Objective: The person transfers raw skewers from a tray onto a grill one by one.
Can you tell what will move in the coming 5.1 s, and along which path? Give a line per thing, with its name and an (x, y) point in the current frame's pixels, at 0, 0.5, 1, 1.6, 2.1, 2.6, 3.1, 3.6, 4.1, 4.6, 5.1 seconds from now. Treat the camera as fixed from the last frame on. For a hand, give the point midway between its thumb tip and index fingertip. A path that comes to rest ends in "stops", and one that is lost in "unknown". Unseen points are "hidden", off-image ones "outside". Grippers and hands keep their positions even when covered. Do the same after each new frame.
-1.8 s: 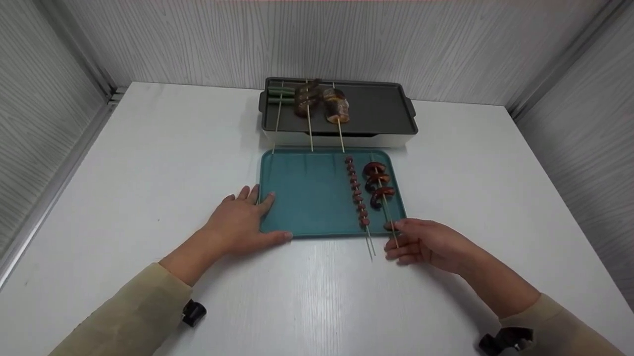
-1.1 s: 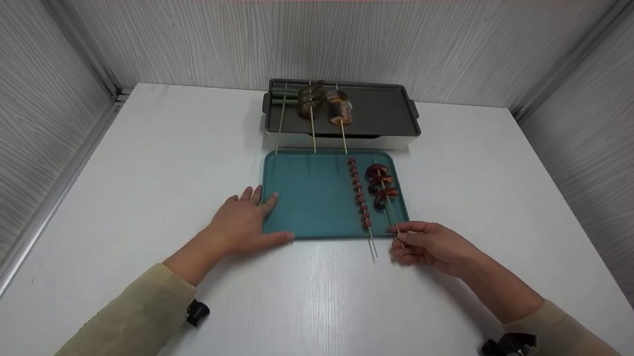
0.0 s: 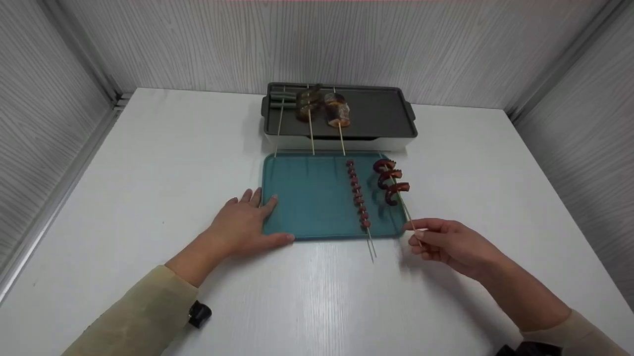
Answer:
red octopus tentacle skewer: (391, 183) (404, 156) (415, 118) (404, 106) (398, 107) (395, 109) stops
right hand: (403, 227) (413, 202) (421, 160) (406, 137) (400, 137) (399, 138) (398, 140) (402, 152) (406, 179) (390, 219) (377, 230)

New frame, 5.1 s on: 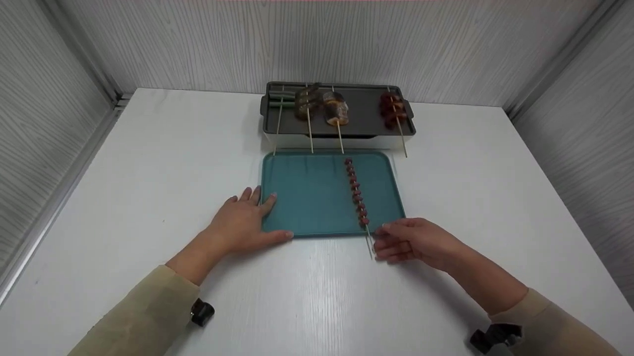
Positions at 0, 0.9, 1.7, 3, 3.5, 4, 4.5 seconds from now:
small red sausage skewer: (357, 196) (355, 195) (360, 193) (382, 130) (386, 94) (376, 96) (366, 103)
right hand: (375, 227) (367, 228) (371, 232) (391, 178) (386, 138) (376, 131) (366, 134)

